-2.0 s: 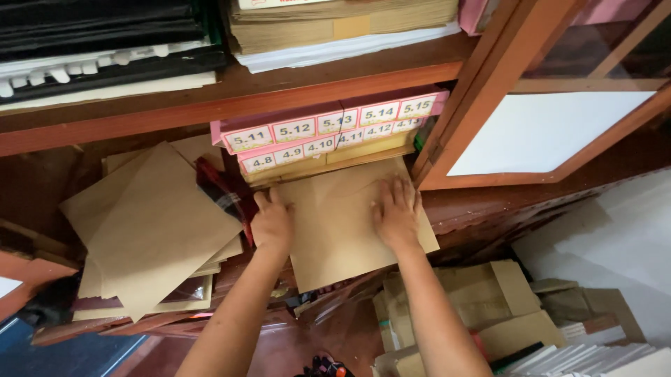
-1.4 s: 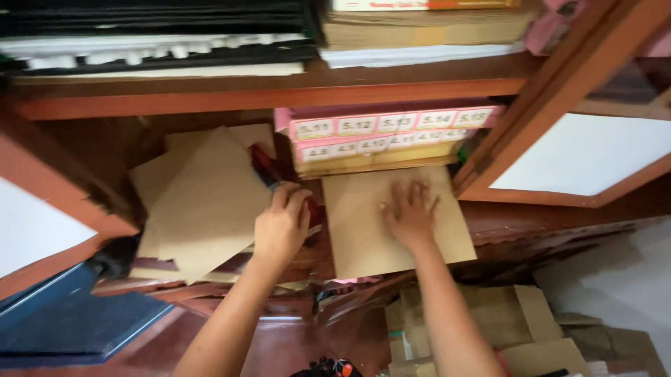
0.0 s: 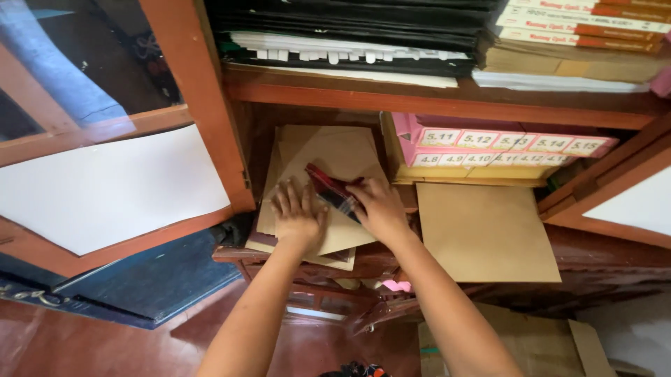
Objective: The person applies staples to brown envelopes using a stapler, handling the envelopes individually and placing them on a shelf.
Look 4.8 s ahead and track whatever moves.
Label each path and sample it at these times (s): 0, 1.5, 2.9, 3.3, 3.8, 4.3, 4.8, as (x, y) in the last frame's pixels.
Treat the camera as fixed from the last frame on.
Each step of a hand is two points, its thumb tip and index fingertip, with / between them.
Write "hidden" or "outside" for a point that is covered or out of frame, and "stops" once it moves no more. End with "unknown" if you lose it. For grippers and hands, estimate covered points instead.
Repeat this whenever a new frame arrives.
red plaid cloth: (335, 193) (355, 145) (429, 209) (420, 210) (350, 284) (402, 214) (294, 196)
brown envelope: (330, 188) (330, 188) (374, 150) (339, 183) (313, 171) (331, 186) (339, 183)
left hand: (327, 211)/(306, 187) (319, 204)/(295, 179) (338, 187)/(349, 174) (301, 204)/(303, 198) (291, 193)/(294, 190) (287, 217)/(287, 215) (294, 217)/(286, 218)
right hand: (351, 211)/(346, 192) (348, 163)/(359, 144) (443, 211)/(442, 201) (428, 211)/(426, 205) (356, 277)/(342, 265) (417, 195)/(424, 184) (308, 217)/(306, 187)

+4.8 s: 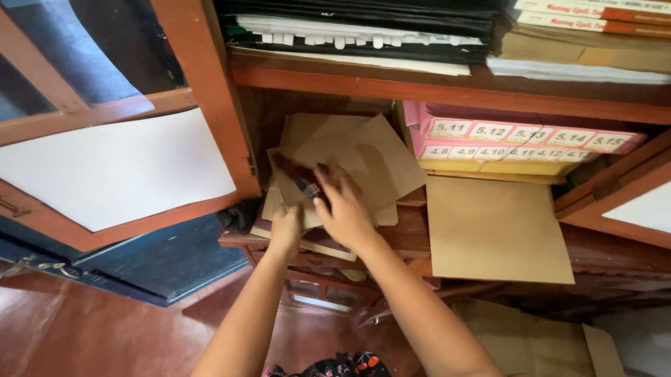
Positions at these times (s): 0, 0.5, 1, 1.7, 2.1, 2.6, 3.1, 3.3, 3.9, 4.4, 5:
red plaid cloth: (304, 180) (359, 151) (316, 166) (320, 183) (367, 164) (390, 168) (396, 181) stops
brown envelope: (351, 170) (340, 174) (354, 168) (350, 173) (319, 176) (319, 184) (390, 199) (427, 200) (500, 233) (499, 231) (495, 227)
left hand: (304, 202)/(296, 203) (300, 202)/(293, 202) (301, 206)/(294, 204) (300, 203)/(294, 203) (293, 202)/(287, 192) (274, 192)/(284, 176) (353, 211)/(374, 186) (388, 212)/(408, 191) (458, 250)/(451, 240) (457, 247)/(442, 254) (452, 228)/(433, 231)
right hand: (317, 202)/(317, 171) (348, 178)/(349, 165) (305, 183)/(302, 175) (318, 205)/(312, 178) (361, 181)/(360, 160) (370, 181)/(372, 165) (451, 213)/(426, 209) (496, 235)/(477, 215) (571, 229)/(588, 205) (570, 219)/(580, 198) (545, 221)/(552, 202)

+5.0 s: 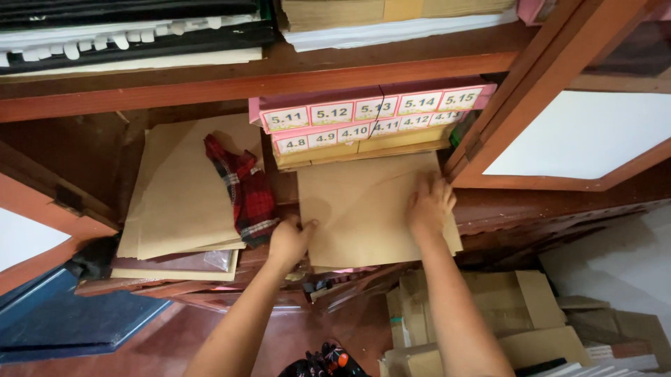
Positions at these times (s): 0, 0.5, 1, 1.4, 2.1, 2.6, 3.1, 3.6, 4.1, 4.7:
red plaid cloth: (244, 188) (244, 188) (244, 188) (244, 188) (244, 188) (223, 173) (156, 202) (183, 150) (245, 132) (205, 223)
left hand: (314, 225)/(304, 230) (315, 228)/(297, 232) (312, 228)/(311, 234) (317, 226)/(303, 222) (242, 222)/(248, 209) (176, 228)/(149, 205) (167, 235)/(130, 205) (174, 227)/(150, 202) (171, 229)/(147, 203) (190, 236)/(162, 216)
right hand: (413, 194)/(417, 173) (405, 195)/(410, 174) (421, 202)/(437, 187) (421, 206)/(434, 187) (308, 204)/(304, 181) (212, 215)/(214, 189) (135, 227)/(132, 205) (162, 167)/(161, 149) (224, 157)/(236, 134) (225, 234)/(207, 224)

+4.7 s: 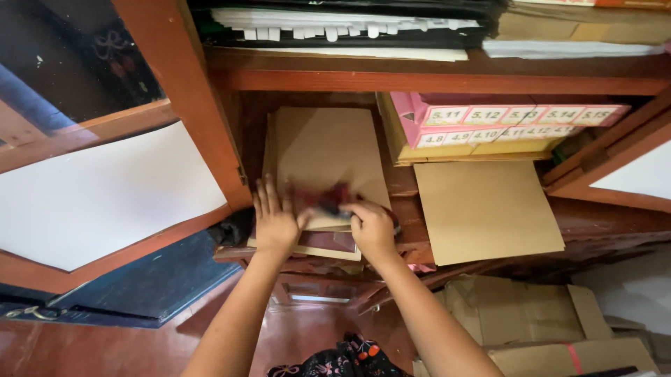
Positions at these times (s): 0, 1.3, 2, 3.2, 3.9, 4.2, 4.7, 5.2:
red plaid cloth: (333, 203) (427, 173) (320, 171) (347, 160) (338, 165) stops
brown envelope: (328, 165) (320, 188) (324, 199) (304, 225) (359, 199) (427, 197) (484, 211) (486, 211)
left hand: (314, 214)/(284, 193) (254, 202)/(256, 199) (262, 204)/(262, 193) (230, 221)/(237, 198) (257, 207)/(261, 179) (351, 206)/(352, 188) (438, 233)/(429, 218) (437, 231)/(426, 217)
right hand: (357, 216)/(342, 204) (435, 181)/(441, 162) (322, 189)/(328, 163) (332, 163)/(339, 148) (476, 206)/(482, 183) (492, 226)/(521, 205) (537, 215)/(548, 192) (519, 203)/(528, 187)

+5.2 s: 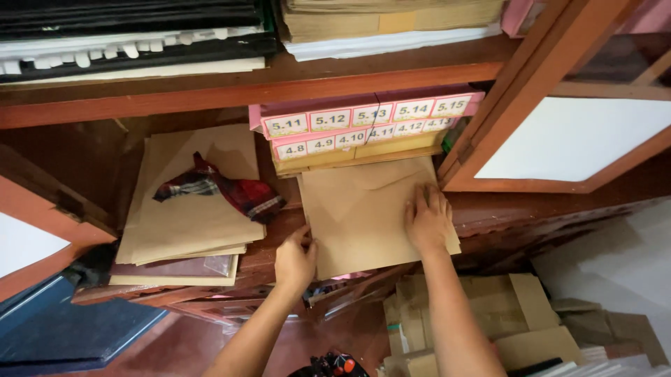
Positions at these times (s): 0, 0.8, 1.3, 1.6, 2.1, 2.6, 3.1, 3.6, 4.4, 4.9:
red plaid cloth: (222, 190) (222, 190) (222, 190) (222, 190) (214, 188) (176, 206) (249, 169) (219, 168) (261, 228) (291, 204)
left hand: (317, 244)/(309, 230) (334, 230)/(319, 204) (317, 234)/(303, 204) (224, 234)/(219, 222) (164, 252)/(130, 230) (174, 248)/(146, 223) (187, 241)/(157, 218) (177, 242)/(146, 219) (209, 256)/(203, 230) (198, 251)/(203, 241)
right hand: (407, 204)/(416, 187) (372, 203)/(375, 181) (356, 206)/(358, 185) (323, 208)/(314, 190) (226, 201)/(227, 189) (141, 235)/(142, 208) (217, 192)/(224, 175) (197, 172)/(197, 163) (257, 217)/(246, 202) (298, 205)/(298, 191)

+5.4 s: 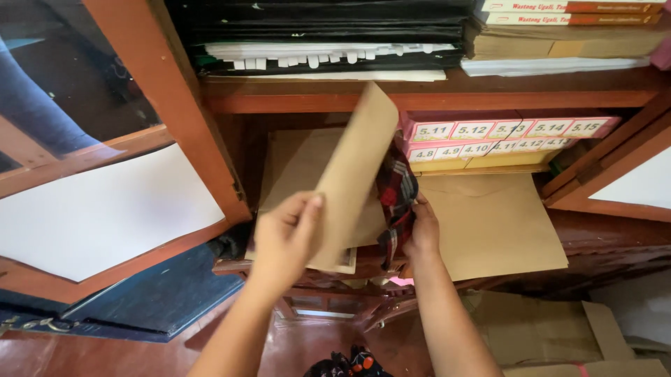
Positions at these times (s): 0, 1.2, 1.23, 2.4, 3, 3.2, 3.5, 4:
red plaid cloth: (396, 197) (283, 206) (285, 207) (326, 170) stops
brown envelope: (354, 176) (335, 205) (337, 205) (326, 289) (365, 297) (388, 257) (446, 236) (457, 196)
left hand: (318, 202)/(328, 206) (264, 209)/(262, 213) (263, 209)/(261, 212) (272, 254)/(266, 259) (327, 249)/(333, 236) (369, 240)/(375, 223) (439, 206)/(442, 189) (435, 186)/(440, 175)
right hand: (414, 202)/(414, 189) (279, 212)/(273, 186) (280, 212)/(272, 184) (324, 168)/(331, 165) (386, 227)/(386, 214) (444, 236)/(441, 223) (498, 224)/(475, 216) (502, 224)/(491, 226)

